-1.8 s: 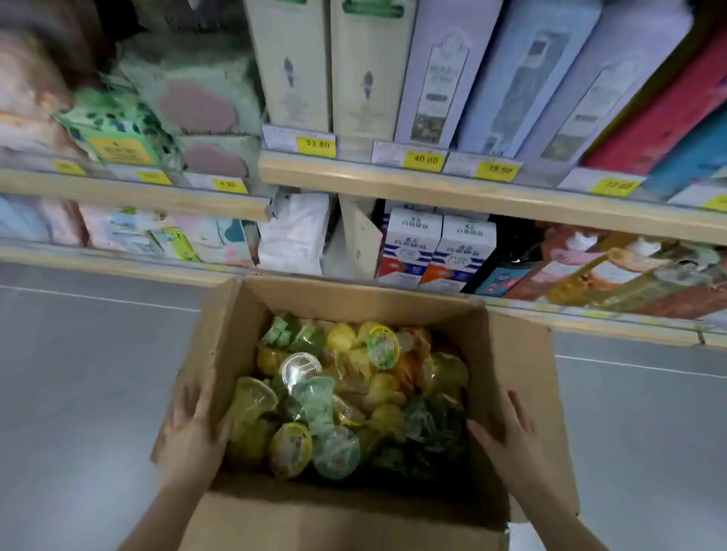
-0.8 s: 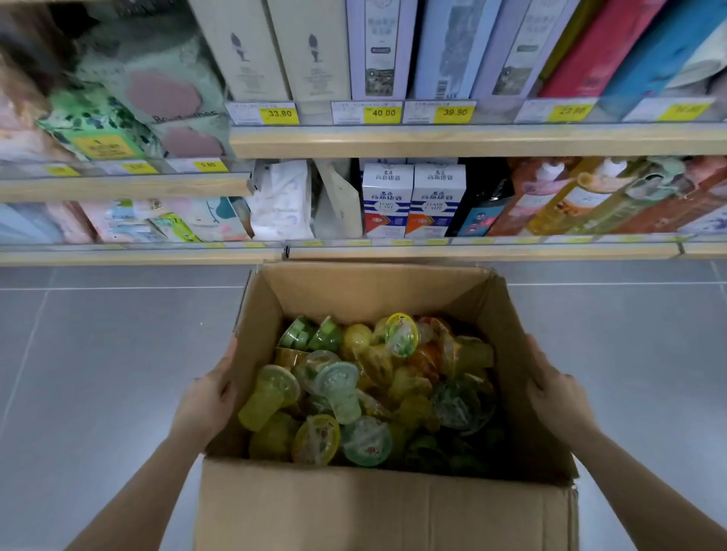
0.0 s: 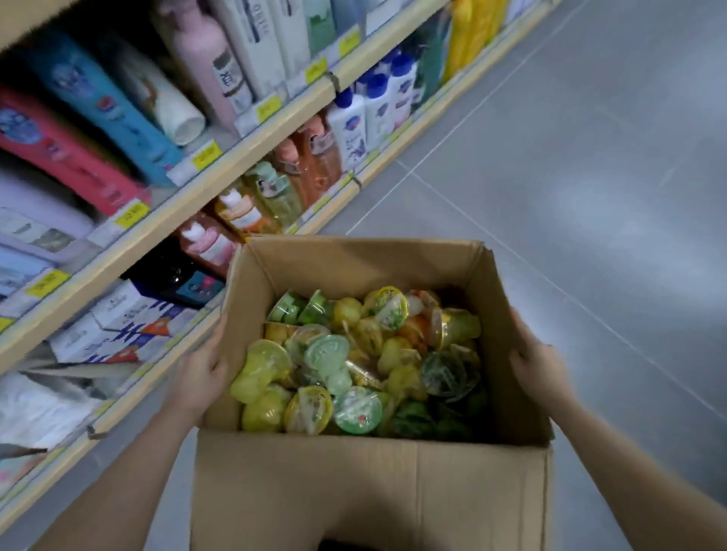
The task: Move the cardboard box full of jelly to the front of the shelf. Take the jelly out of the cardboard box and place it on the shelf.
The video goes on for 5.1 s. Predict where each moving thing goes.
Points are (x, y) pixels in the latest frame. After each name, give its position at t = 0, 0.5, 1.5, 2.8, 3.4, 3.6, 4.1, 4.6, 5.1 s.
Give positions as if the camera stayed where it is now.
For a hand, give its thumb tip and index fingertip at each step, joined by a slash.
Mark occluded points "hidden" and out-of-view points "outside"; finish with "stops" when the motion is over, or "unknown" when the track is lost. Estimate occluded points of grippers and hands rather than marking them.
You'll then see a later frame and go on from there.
open cardboard box: (369, 369) (511, 279) (705, 325) outside outside stops
green jelly cup with green lid: (329, 361) (329, 361) (329, 361) (329, 361) (329, 361) (329, 361) outside outside outside
left hand: (221, 361)/(222, 310) (406, 188)/(431, 147) outside outside outside outside outside outside outside
right hand: (516, 350)/(512, 300) (702, 315)/(726, 268) outside outside outside outside outside outside outside

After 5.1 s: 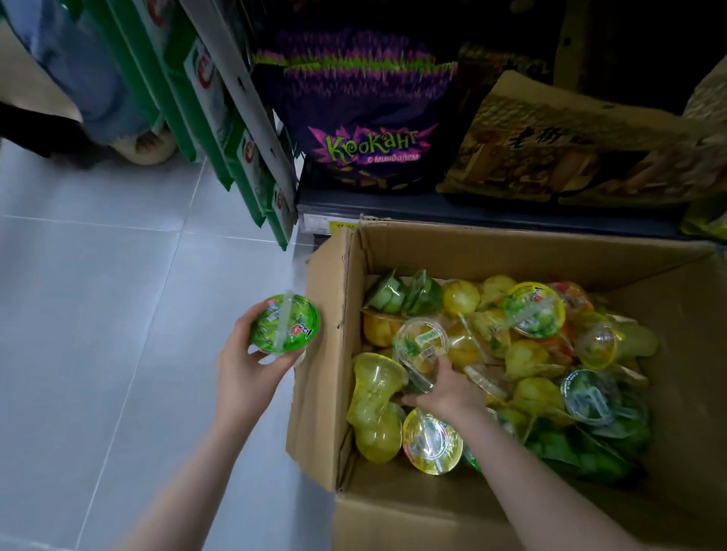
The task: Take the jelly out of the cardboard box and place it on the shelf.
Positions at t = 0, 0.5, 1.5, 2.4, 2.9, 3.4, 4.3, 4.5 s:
pale green jelly cup: (420, 384) (457, 364) hidden hidden hidden hidden hidden hidden
left hand: (304, 349)/(277, 306) (305, 343)/(273, 289) unknown
right hand: (401, 392)/(433, 360) (449, 368)/(476, 352) unknown

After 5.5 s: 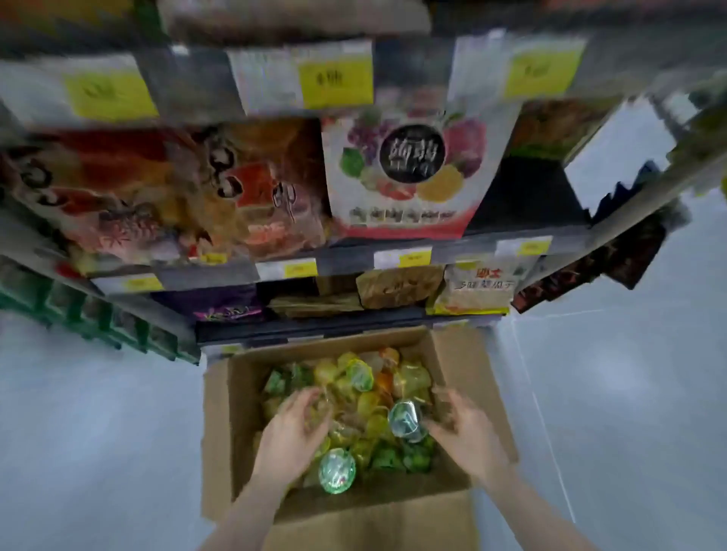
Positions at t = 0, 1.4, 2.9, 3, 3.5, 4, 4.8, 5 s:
jelly cup with green and yellow lid: (360, 375) (347, 400) hidden hidden hidden hidden hidden hidden
yellow jelly cup: (411, 381) (391, 395) hidden hidden hidden hidden hidden hidden
left hand: (330, 413)/(323, 390) (355, 416)/(341, 374) unknown
right hand: (421, 421)/(427, 392) (395, 409)/(400, 376) unknown

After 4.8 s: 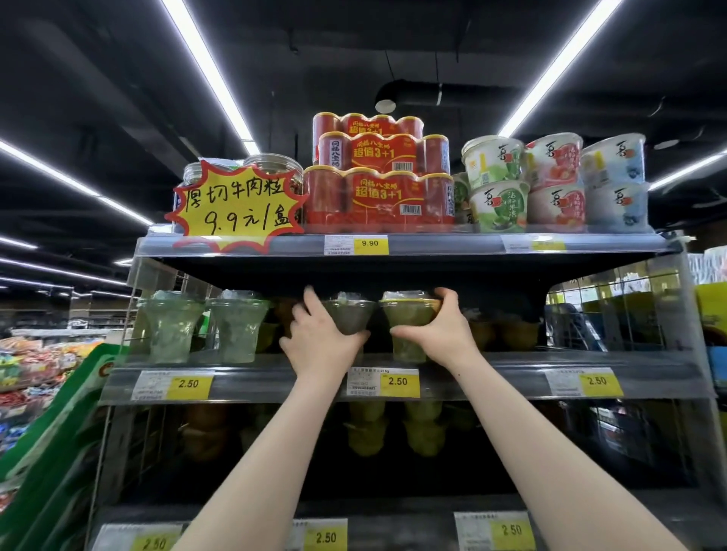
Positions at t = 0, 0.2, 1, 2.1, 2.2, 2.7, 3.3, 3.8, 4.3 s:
jelly cup with green and yellow lid: (348, 319) (346, 320) (297, 321) (305, 327) stops
yellow jelly cup: (409, 323) (411, 325) (362, 324) (371, 326) stops
left hand: (368, 326)/(308, 291) (360, 331)/(324, 330) (312, 332)/(272, 320) (406, 492)/(384, 451) outside outside unknown
right hand: (390, 327)/(435, 286) (392, 329)/(444, 297) (345, 340)/(377, 333) (446, 469)/(457, 427) outside/(497, 532) outside unknown

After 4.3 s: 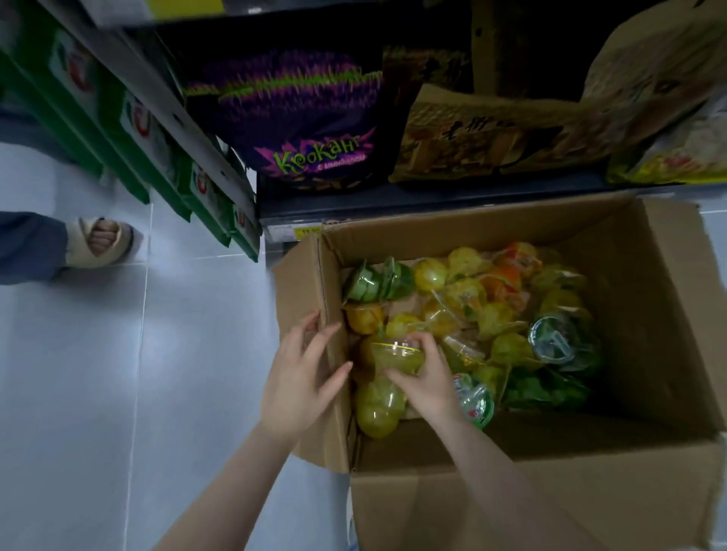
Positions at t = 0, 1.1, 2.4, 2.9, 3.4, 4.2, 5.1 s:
yellow jelly cup: (396, 364) (571, 368) hidden hidden hidden hidden hidden
left hand: (349, 361)/(338, 324) (431, 363)/(441, 327) unknown
right hand: (381, 368)/(401, 340) (538, 375)/(566, 347) unknown

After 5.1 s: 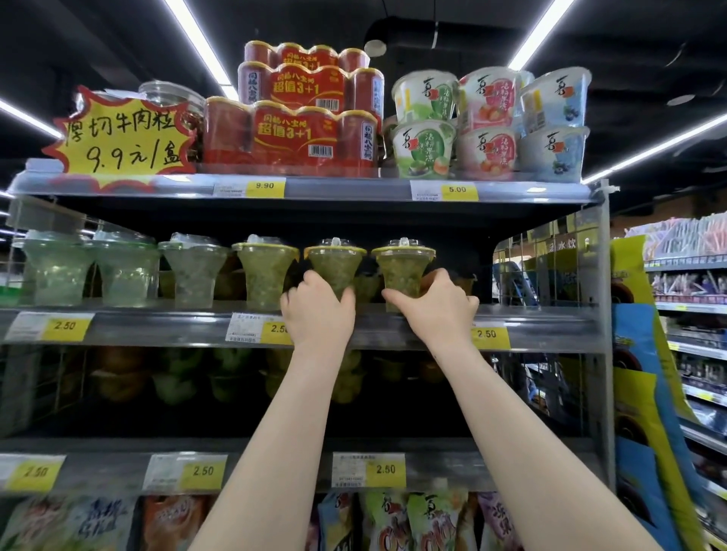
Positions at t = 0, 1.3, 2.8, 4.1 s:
left hand: (347, 281)/(315, 278) outside unknown
right hand: (384, 281)/(423, 279) outside unknown

